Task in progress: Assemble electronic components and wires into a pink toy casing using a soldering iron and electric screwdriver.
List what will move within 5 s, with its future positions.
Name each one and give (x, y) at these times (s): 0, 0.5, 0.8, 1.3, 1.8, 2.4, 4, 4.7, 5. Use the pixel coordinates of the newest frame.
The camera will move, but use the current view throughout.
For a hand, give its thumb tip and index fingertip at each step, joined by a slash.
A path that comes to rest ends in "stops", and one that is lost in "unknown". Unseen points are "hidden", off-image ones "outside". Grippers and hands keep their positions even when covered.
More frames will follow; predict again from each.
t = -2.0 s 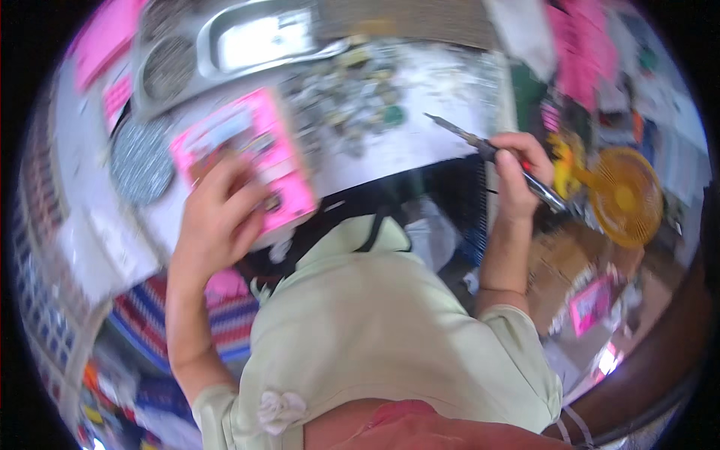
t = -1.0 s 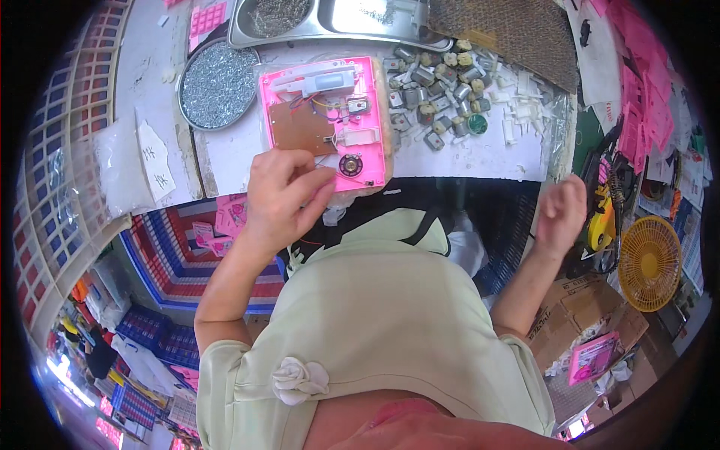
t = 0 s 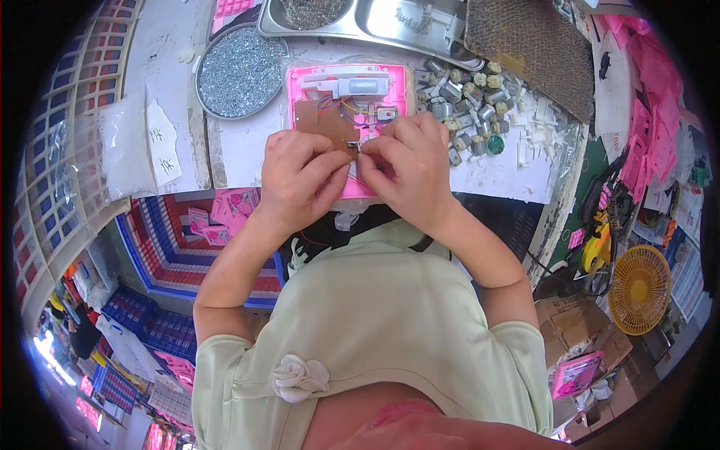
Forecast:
pink toy casing with white mechanism: (348, 121) (348, 123) (350, 121) (348, 129) (349, 127) (360, 127) (348, 132) (352, 174) (352, 174)
pink plastic back cover: hidden hidden hidden hidden hidden hidden (618, 133) (351, 56) (363, 121)
left hand: (340, 168)/(344, 158) (345, 170)/(351, 155) (346, 177)/(361, 155) (336, 181)/(358, 157) (350, 147)/(362, 121) (355, 149)/(372, 114) (330, 109)/(327, 101) (282, 49)/(290, 12) (326, 132)/(292, 61)
right hand: (368, 158)/(369, 150) (371, 175)/(365, 158) (391, 177)/(387, 160) (455, 151)/(455, 129) (381, 135)/(382, 109) (623, 86)/(623, 84) (644, 186)/(654, 190) (467, 70)/(471, 18) (415, 167)/(434, 114)

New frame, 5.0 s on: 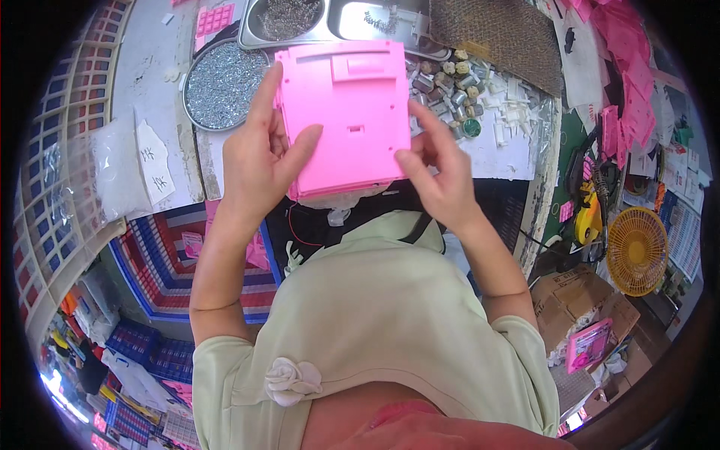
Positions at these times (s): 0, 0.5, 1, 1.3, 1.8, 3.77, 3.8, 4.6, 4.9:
pink plastic back cover: (344, 117) (341, 124) (329, 128) (330, 128) (323, 129) (326, 125) stops
left hand: (311, 131)/(274, 69) (309, 131)/(283, 81) (294, 138)/(272, 104) (297, 140)/(279, 107) (227, 93)/(218, 88) (241, 90)/(230, 98) (249, 92)/(238, 99) (273, 91)/(258, 89) (219, 102)/(211, 106)
right hand: (398, 154)/(409, 104) (384, 161)/(396, 114) (370, 165)/(376, 116) (371, 172)/(375, 122) (379, 148)/(380, 119) (364, 73)/(372, 70) (363, 74)/(371, 70) (323, 38)/(316, 28) (235, 77)/(231, 73)

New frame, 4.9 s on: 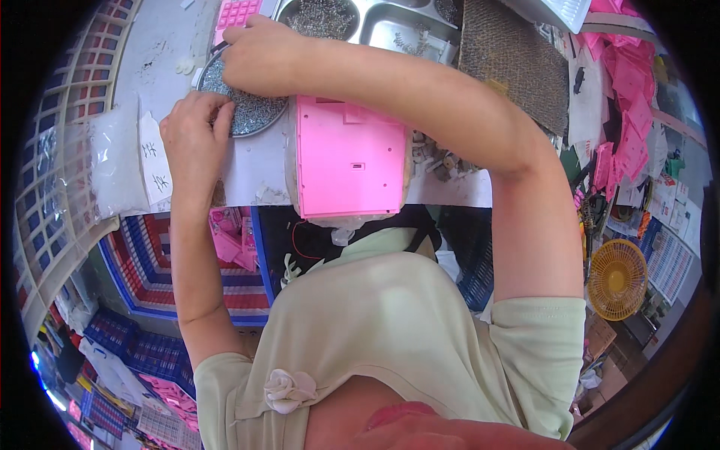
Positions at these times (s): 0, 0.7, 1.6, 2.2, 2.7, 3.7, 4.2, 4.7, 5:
gray electric screwdriver: hidden hidden hidden (568, 238) (555, 207) (522, 268) (524, 289) (546, 240) (510, 209)
left hand: (233, 104)/(223, 107) (234, 102)/(224, 109) (351, 195)/(358, 188) (376, 199)/(374, 195) (257, 92)/(250, 83) (304, 130)/(298, 124) (355, 183)/(350, 178) (356, 183)/(353, 175) (354, 186)/(355, 174)
right hand: (252, 79)/(248, 74) (383, 181)/(389, 171) unknown

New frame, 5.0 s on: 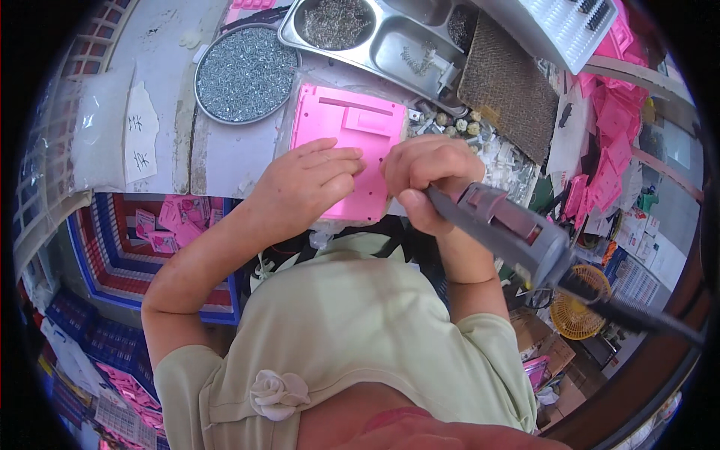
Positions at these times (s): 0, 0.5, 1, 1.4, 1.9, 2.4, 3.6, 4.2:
pink plastic back cover: (347, 148) (347, 154) (351, 153) (351, 153) (347, 156) (344, 161) (315, 160) (315, 160)
gray electric screwdriver: (501, 231) (522, 131) (548, 195) (487, 142) (446, 61) (430, 112) (421, 264) (400, 221)
left hand: (342, 190)/(344, 179) (346, 195)/(348, 185) (334, 173)/(337, 162) (315, 160)/(305, 150) (323, 199)/(304, 196) (320, 193)/(305, 194) (303, 183)/(297, 175) (253, 78)/(247, 72)
right hand: (394, 190)/(420, 179) (411, 102)/(431, 97) (461, 248)/(445, 178) (405, 205)/(371, 135) (302, 69)/(328, 60) (290, 118)/(314, 101) (360, 291)/(331, 205) (292, 221)/(299, 177)

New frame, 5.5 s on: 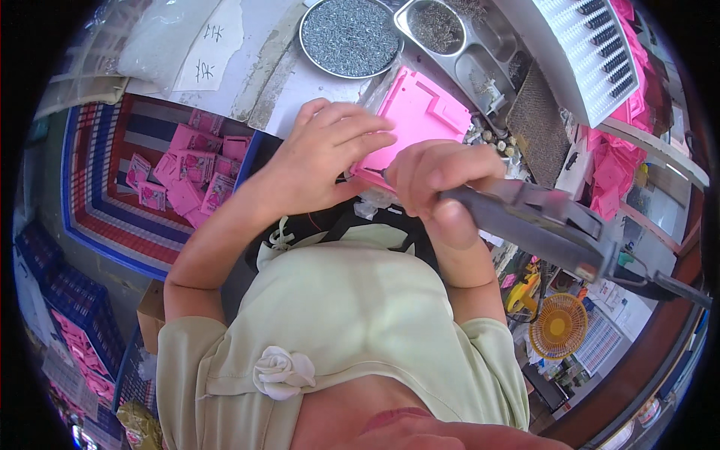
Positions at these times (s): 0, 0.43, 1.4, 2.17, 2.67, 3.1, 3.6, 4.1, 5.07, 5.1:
pink plastic back cover: (414, 129) (424, 133) (371, 144) hidden hidden hidden hidden hidden hidden hidden
gray electric screwdriver: (523, 225) (460, 229) (600, 128) (591, 128) (591, 120) (617, 106) stops
pink toy casing with black mechanism: hidden hidden hidden hidden hidden hidden (471, 125) (406, 141) (414, 135) (412, 136)
left hand: (365, 172)/(383, 150) (340, 157)/(372, 143) (326, 104)/(335, 70) (189, 68)/(184, 38) unknown
right hand: (436, 215)/(436, 182) (365, 197)/(375, 178) (586, 122)/(594, 106) (565, 110)/(578, 96) (560, 106)/(576, 89) (618, 214)/(634, 165) (503, 146)/(462, 120) (436, 166)/(443, 146) (388, 209)/(402, 174) (382, 206)/(398, 171)

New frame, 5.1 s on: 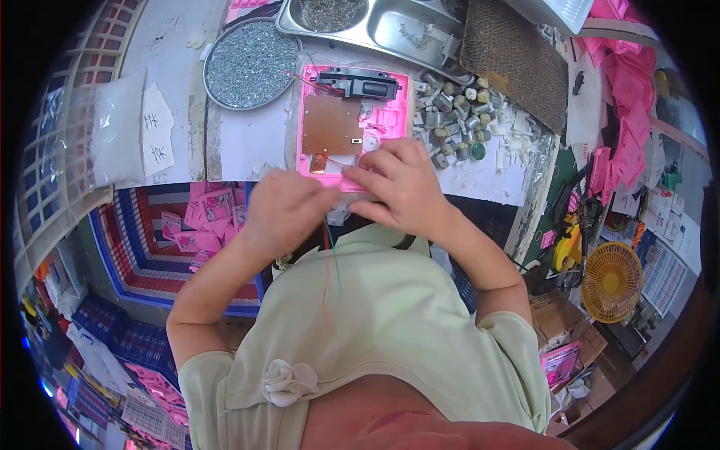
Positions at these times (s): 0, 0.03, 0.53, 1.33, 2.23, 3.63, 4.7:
left hand: (328, 203)/(328, 198) (317, 195)/(314, 192) (312, 235)/(309, 227) (306, 205)/(305, 193) (303, 198)/(302, 187) stops
right hand: (354, 210)/(353, 172) (349, 208)/(349, 170) (319, 203)/(318, 185) unknown

